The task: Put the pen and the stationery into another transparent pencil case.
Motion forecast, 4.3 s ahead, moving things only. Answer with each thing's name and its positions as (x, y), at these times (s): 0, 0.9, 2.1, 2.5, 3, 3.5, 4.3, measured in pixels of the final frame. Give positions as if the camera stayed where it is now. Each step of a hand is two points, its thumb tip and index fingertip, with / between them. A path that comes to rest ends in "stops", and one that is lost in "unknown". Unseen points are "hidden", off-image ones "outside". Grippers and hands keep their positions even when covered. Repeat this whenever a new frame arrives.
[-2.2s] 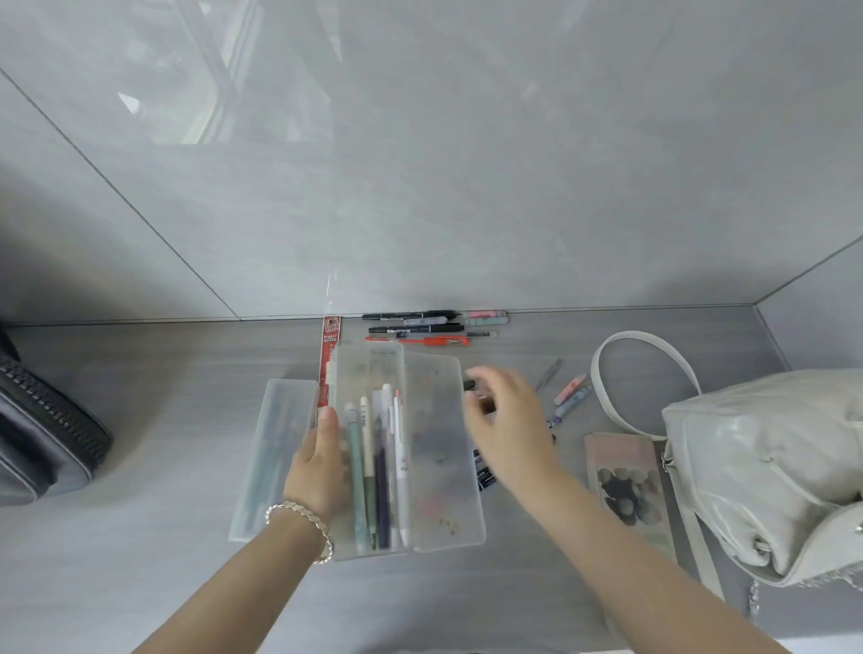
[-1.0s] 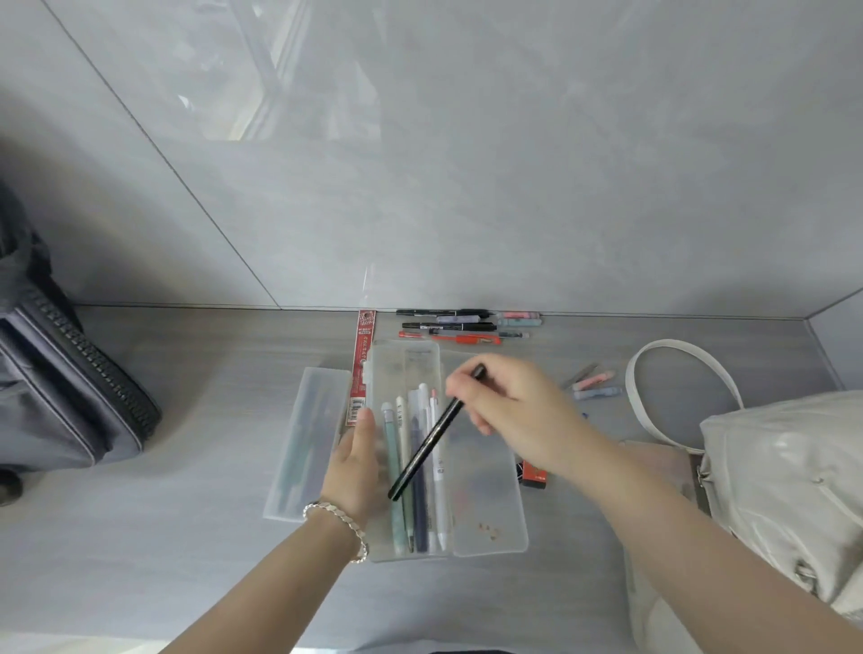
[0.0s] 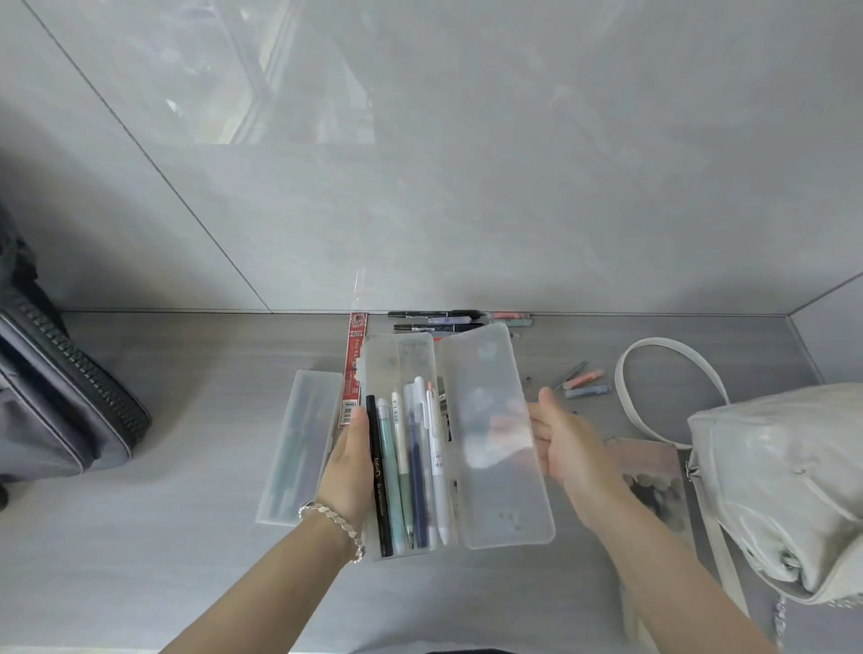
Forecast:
clear hinged pencil case with stickers: (403, 445) (397, 442) (382, 458) (381, 449) (405, 459) (429, 469) (433, 506)
small pink and blue tubes: (585, 384) (585, 384) (585, 384) (585, 384) (578, 385) (454, 372) (445, 383)
left hand: (357, 400)/(376, 408) (427, 393)/(408, 397) (345, 399)/(395, 405) (342, 384)/(376, 430) (365, 386)/(367, 398) (406, 395)/(413, 441) (415, 409)/(422, 449)
right hand: (532, 388)/(493, 409) (394, 462)/(401, 406) (486, 420)/(472, 383) (507, 399)/(480, 393) (590, 398)/(583, 383) (436, 380)/(436, 359) (432, 389)/(435, 362)

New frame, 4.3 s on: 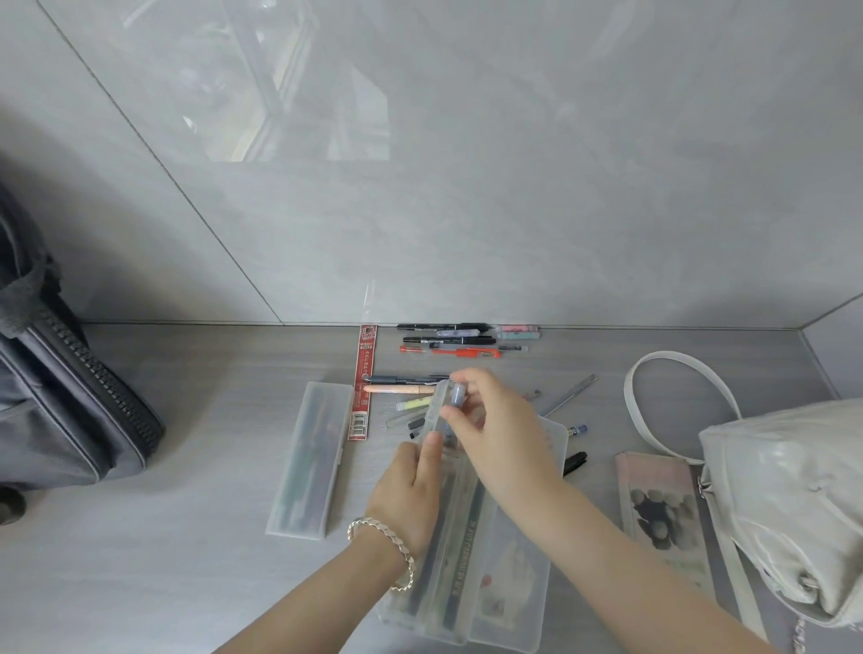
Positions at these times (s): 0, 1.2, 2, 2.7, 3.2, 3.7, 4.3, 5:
clear hinged pencil case with stickers: (442, 519) (382, 481) (426, 507) (395, 487) (436, 484) (430, 447) (401, 462) (379, 447)
small pink and blue tubes: (456, 396) (392, 393) (435, 414) (389, 402) (417, 388) (421, 364) (391, 373) (339, 387)
small yellow tube: (413, 403) (413, 360) (435, 416) (388, 405) (417, 390) (421, 370) (391, 383) (339, 389)
orange and black eraser: (534, 481) (534, 481) (537, 459) (539, 439) (419, 452) (420, 421) (390, 431) (372, 435)
pink and green lead tubes: (516, 332) (516, 332) (516, 332) (516, 332) (516, 332) (516, 332) (521, 326) (412, 476)
left hand: (425, 421)/(431, 462) (366, 397)/(372, 435) (406, 418)/(421, 452) (358, 409)/(378, 433) (404, 398)/(432, 414) (392, 378)/(418, 394) (363, 391)/(384, 407) (327, 400)/(348, 421)
right hand: (442, 402)/(444, 375) (409, 352)/(406, 327) (447, 418)/(444, 394) (534, 437)/(525, 426) (417, 461)/(414, 434) (454, 366)/(449, 366) (531, 344)/(521, 331) (393, 476)/(411, 487)

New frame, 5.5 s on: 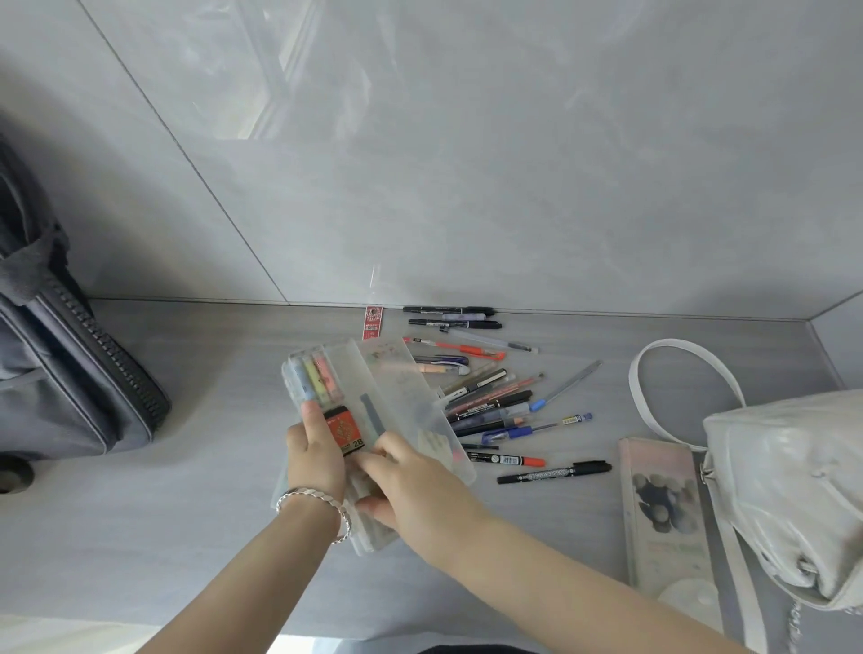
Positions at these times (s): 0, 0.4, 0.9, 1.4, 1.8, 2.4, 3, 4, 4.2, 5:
clear hinged pencil case with stickers: (353, 445) (380, 473) (494, 450) (479, 427) (408, 425) (394, 428) (403, 386) (381, 424) (384, 422) (427, 458)
small pink and blue tubes: (314, 378) (352, 401) (475, 371) (450, 353) (407, 351) (383, 353) (368, 327) (359, 353) (361, 351) (404, 367)
small yellow tube: (316, 378) (352, 401) (475, 371) (450, 354) (407, 351) (383, 353) (369, 328) (359, 353) (361, 351) (411, 368)
orange and black eraser: (344, 430) (369, 448) (486, 430) (468, 411) (399, 405) (384, 405) (392, 378) (366, 401) (368, 402) (414, 432)
pink and green lead tubes: (367, 483) (388, 510) (502, 523) (484, 500) (389, 480) (384, 476) hidden (371, 470) (378, 474) (417, 520)
purple lead tube: (464, 317) (464, 317) (464, 317) (466, 316) (468, 316) (470, 316) (399, 431) (356, 479) (362, 485) (401, 524)
pair of thin black markers: (453, 317) (453, 317) (453, 317) (453, 317) (453, 317) (453, 317) (453, 317) (493, 314) (469, 343) (447, 481)
left hand: (305, 399)/(322, 412) (338, 410)/(367, 433) (458, 392)/(468, 415) (438, 370)/(457, 398) (380, 351)/(400, 374) (355, 362)/(383, 381) (359, 333)/(383, 358) (333, 363)/(363, 380) (335, 364)/(368, 382) (385, 381)/(408, 391)
right hand: (361, 489)/(357, 462) (359, 506)/(368, 490) (480, 483)/(485, 480) (471, 479)/(474, 472) (494, 289)/(484, 294) (470, 316)/(476, 322) (392, 446)/(392, 425) (512, 334)/(513, 325) (475, 363)/(478, 366) (410, 396)/(409, 383)

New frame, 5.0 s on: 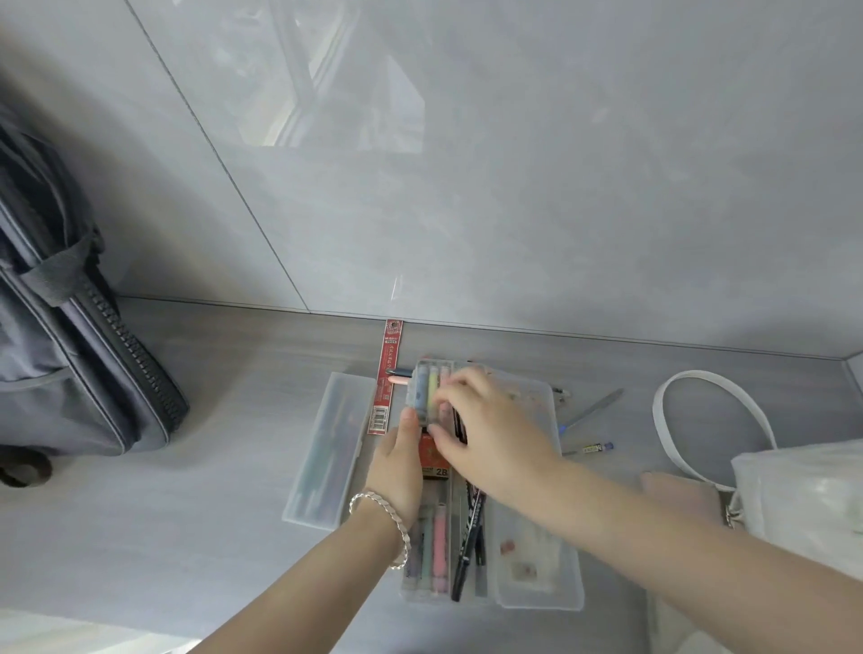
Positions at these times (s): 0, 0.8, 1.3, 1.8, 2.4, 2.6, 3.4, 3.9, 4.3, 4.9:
clear hinged pencil case with stickers: (445, 483) (424, 455) (368, 448) (364, 436) (411, 469) (432, 485) (449, 496) (407, 499) (431, 486) (444, 479)
small pink and blue tubes: (426, 387) (420, 372) (375, 381) (376, 374) (412, 387) (431, 392) (424, 398) (381, 402) (391, 394) (403, 387)
small yellow tube: (433, 388) (420, 372) (375, 381) (376, 374) (412, 387) (432, 393) (424, 398) (381, 402) (391, 394) (403, 387)
orange and black eraser: (433, 454) (419, 433) (370, 436) (367, 427) (405, 447) (424, 456) (425, 460) (385, 465) (406, 452) (418, 446)
pink and green lead tubes: (434, 549) (416, 524) (360, 516) (351, 505) (390, 535) (408, 552) (425, 553) (392, 556) (428, 544) (441, 536)
purple lead tube: (415, 550) (397, 526) (341, 520) (333, 508) (371, 538) (387, 556) (404, 555) (372, 562) (409, 553) hidden
pair of thin black markers: (469, 512) (445, 461) (391, 470) (385, 458) (434, 493) (448, 519) (458, 499) (416, 493) (436, 464) hidden
red pen refill packet: (386, 376) (386, 376) (388, 338) (414, 385) (467, 484) (452, 508) (464, 492) (426, 493) (450, 477) (466, 464)
dark blue gel pen: (585, 449) (585, 449) (585, 449) (585, 449) (585, 449) (582, 448) (570, 442) (564, 438) (473, 502) (455, 484)
left hand: (407, 401)/(428, 411) (388, 382)/(419, 399) (348, 385)/(378, 406) (346, 377)/(375, 403) (382, 392)/(412, 421) (397, 397)/(429, 430) (399, 412)/(423, 437) (355, 421)/(384, 441) (370, 415)/(388, 423) (380, 407)/(401, 416)
right hand: (432, 419)/(432, 404) (432, 437)/(436, 374) (421, 323)/(386, 320) (430, 350)/(428, 357) (493, 451)/(488, 456) (453, 454)/(440, 428) (578, 439)/(568, 421) (589, 450)/(583, 439) (463, 504)/(452, 468) (491, 455)/(484, 419)

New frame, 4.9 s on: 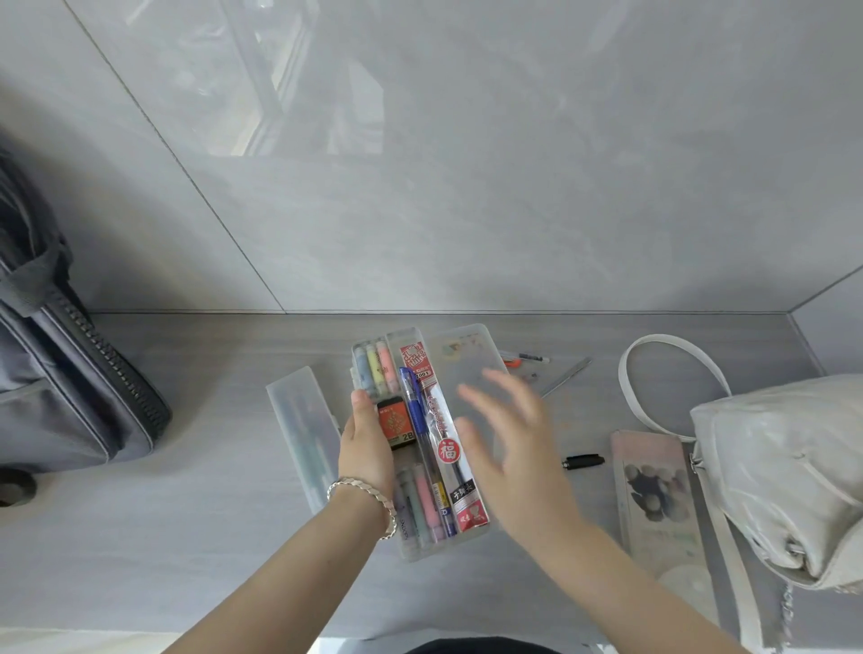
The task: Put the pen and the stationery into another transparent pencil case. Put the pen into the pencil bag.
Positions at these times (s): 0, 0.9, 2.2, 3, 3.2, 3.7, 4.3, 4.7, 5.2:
clear hinged pencil case with stickers: (415, 442) (407, 461) (241, 440) stops
pink and cream pencil bag: (662, 526) (662, 526) (662, 526) (566, 447) (484, 432) (416, 419) (436, 462) (380, 440) (361, 451)
red and black marker pair: (580, 463) (580, 463) (580, 463) (580, 463) (580, 463) (580, 463) (580, 463) (580, 463) (465, 471)
left hand: (354, 387)/(378, 397) (390, 410)/(396, 441) (318, 401)/(290, 369) (538, 479)/(517, 449) (503, 447)/(499, 427) (422, 423)/(405, 412) (479, 509)/(452, 406) (416, 447)/(365, 392) (399, 447)/(340, 417)
right hand: (456, 415)/(451, 386) (419, 466)/(415, 449) (496, 444)/(486, 437) (552, 398)/(591, 348) (469, 417)/(474, 351) (448, 482)/(482, 413) (540, 432)/(534, 387) (540, 453)/(538, 417) (475, 492)/(481, 459)

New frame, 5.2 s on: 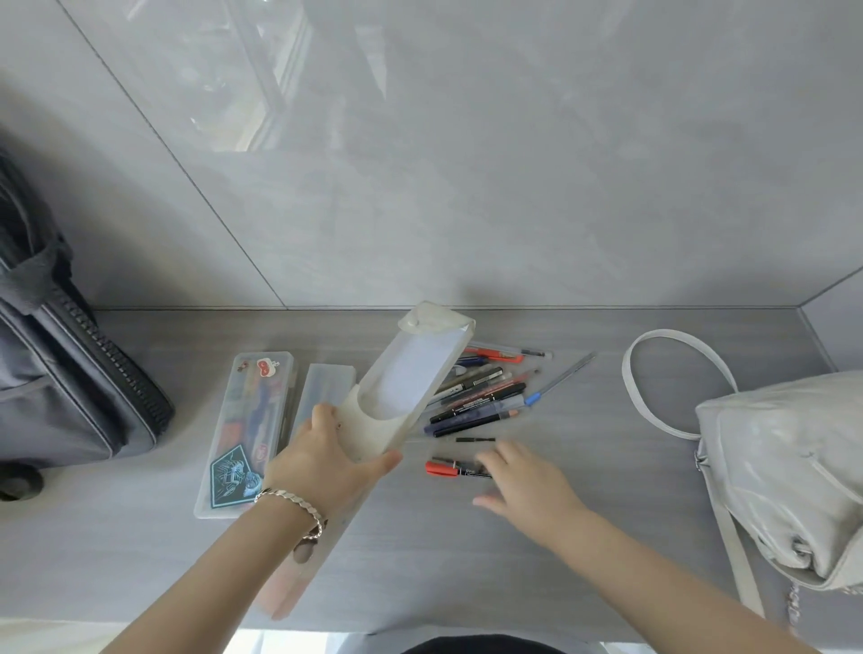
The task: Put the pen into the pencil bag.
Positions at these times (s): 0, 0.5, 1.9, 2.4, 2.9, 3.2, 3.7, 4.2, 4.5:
pink and cream pencil bag: (361, 448) (392, 443) (340, 449) (371, 439) (391, 444) (406, 444) (411, 432) (360, 428) (362, 429)
red and black marker pair: (465, 468) (500, 368) (372, 381) (407, 375) (433, 384) (452, 389) (453, 380) (388, 365) (388, 368)
clear pen with light blue cap: (560, 379) (560, 379) (560, 379) (542, 377) (540, 394) (534, 340) (467, 385) (400, 371) (404, 373)
thin pen with black ends: (473, 440) (473, 440) hidden (588, 361) (578, 342) (570, 328) (464, 390) (391, 376) (393, 379)
left hand: (397, 443)/(339, 413) (432, 463)/(374, 407) (378, 445)/(317, 417) (410, 439)/(350, 399) (433, 449)/(377, 399) (450, 454)/(395, 397) (450, 448)/(393, 392) (397, 430)/(334, 387) (398, 433)/(335, 390)
right hand: (475, 489)/(481, 456) (483, 381)/(508, 339) (485, 464)/(468, 455) (558, 340)/(552, 372) (554, 396)/(558, 385) (551, 320)/(556, 282) (491, 374)/(467, 355) (502, 421)/(490, 402) (538, 452)/(517, 423)

